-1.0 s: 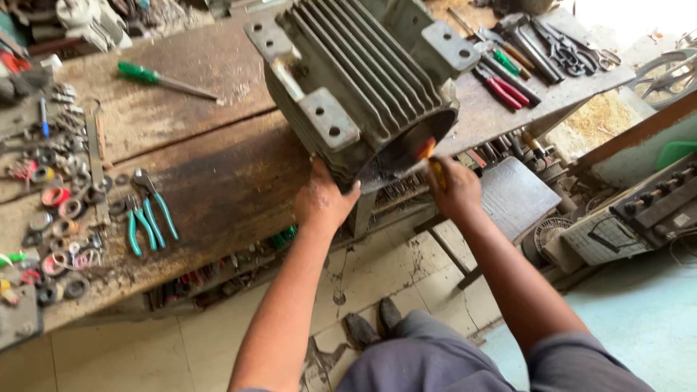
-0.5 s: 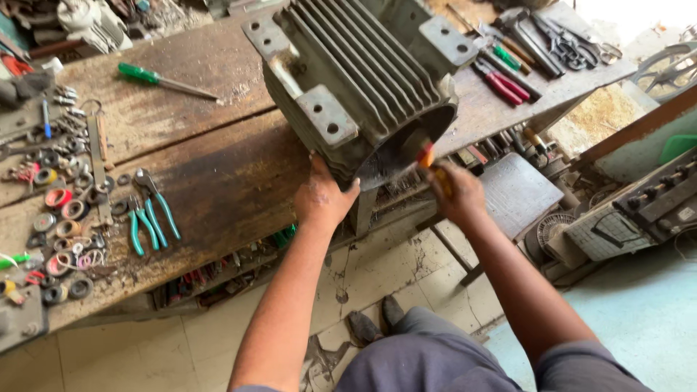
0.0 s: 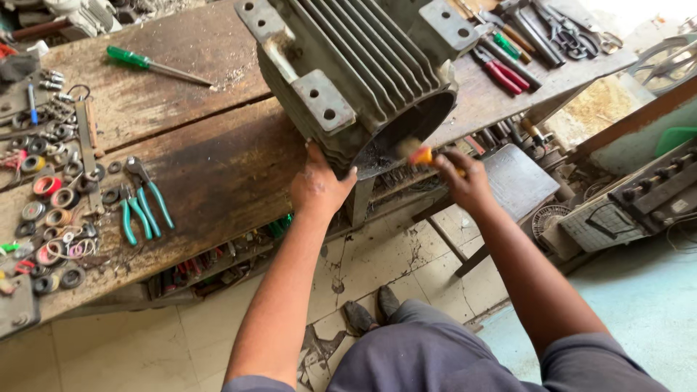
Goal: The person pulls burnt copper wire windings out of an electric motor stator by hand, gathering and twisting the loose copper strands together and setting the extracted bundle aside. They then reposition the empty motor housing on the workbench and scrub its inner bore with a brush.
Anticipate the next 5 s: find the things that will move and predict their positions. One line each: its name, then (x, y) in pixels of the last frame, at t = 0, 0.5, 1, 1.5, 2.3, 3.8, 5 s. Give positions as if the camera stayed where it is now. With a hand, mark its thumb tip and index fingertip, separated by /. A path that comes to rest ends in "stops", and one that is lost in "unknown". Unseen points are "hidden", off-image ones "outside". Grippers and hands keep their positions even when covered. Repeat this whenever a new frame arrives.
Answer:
small brush with yellow-orange handle and red band: (427, 158) (388, 147) (384, 153) (367, 155) (399, 142) (394, 158) (391, 168)
left hand: (355, 170)/(306, 140) (350, 172)/(303, 141) (342, 176)/(298, 153) (337, 175)/(291, 149) (348, 179)/(307, 160) (340, 183)/(300, 169) (335, 184)/(284, 161)
right hand: (433, 160)/(433, 154) (387, 149)/(389, 143) (388, 149)/(381, 146) (379, 150)/(375, 144) (398, 142)/(397, 138) (405, 154)/(397, 153) (394, 168)/(390, 165)

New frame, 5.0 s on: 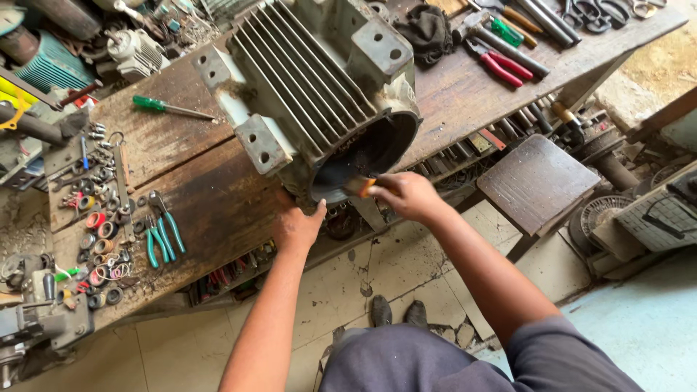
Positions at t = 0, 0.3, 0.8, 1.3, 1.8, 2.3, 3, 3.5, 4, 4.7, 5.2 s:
small brush with yellow-orange handle and red band: (369, 186) (367, 158) (371, 155) (389, 174) (373, 198) (392, 191) (384, 201) (368, 180) (358, 178) (373, 159) (358, 175)
left hand: (324, 202)/(273, 185) (324, 202)/(276, 189) (327, 200)/(284, 188) (328, 199)/(287, 186) (329, 197)/(288, 184) (334, 197)/(292, 181) (343, 201)/(305, 176) (337, 195)/(299, 185) (326, 195)/(287, 184) stops
right hand: (369, 187)/(372, 181) (367, 169)/(373, 161) (370, 167)/(379, 158) (383, 174)/(392, 166) (397, 189)/(383, 193) (401, 198)/(403, 187) (410, 200)/(403, 193) (382, 173)/(377, 171) (370, 165)/(357, 168) (391, 136)/(376, 152) (367, 153)/(372, 156)

